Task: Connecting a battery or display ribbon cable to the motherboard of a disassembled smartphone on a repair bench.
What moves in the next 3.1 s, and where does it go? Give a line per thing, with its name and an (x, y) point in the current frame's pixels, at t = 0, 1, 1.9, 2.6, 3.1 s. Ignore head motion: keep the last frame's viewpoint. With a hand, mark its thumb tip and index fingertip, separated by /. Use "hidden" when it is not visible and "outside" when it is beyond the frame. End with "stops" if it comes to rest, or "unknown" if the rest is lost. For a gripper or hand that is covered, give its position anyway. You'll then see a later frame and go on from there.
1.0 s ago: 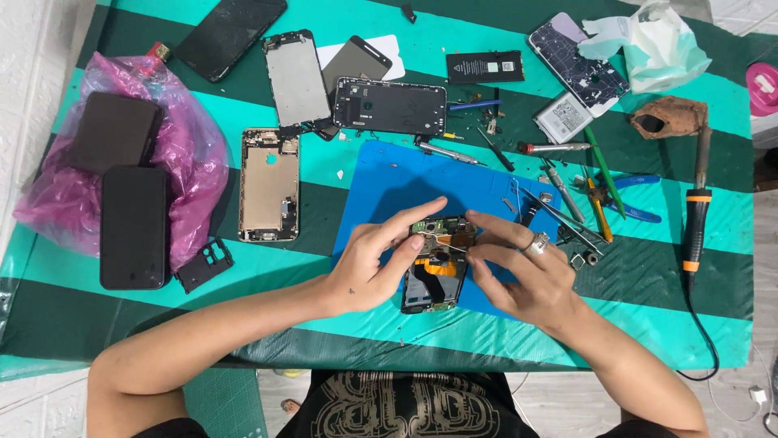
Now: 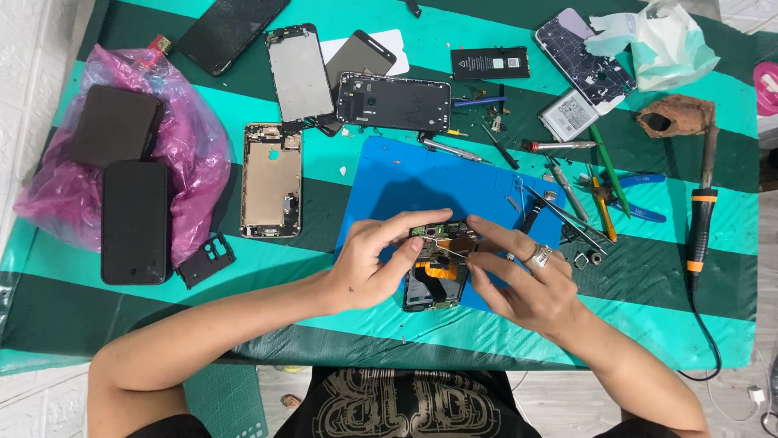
left hand: (417, 236)/(448, 207) (416, 238)/(447, 208) (414, 240)/(445, 208) (412, 241)/(447, 212) (416, 247)/(442, 225)
right hand: (478, 260)/(465, 263) (478, 265)/(469, 270) (471, 266)/(466, 268) (470, 266)/(466, 269) (465, 276)/(466, 269)

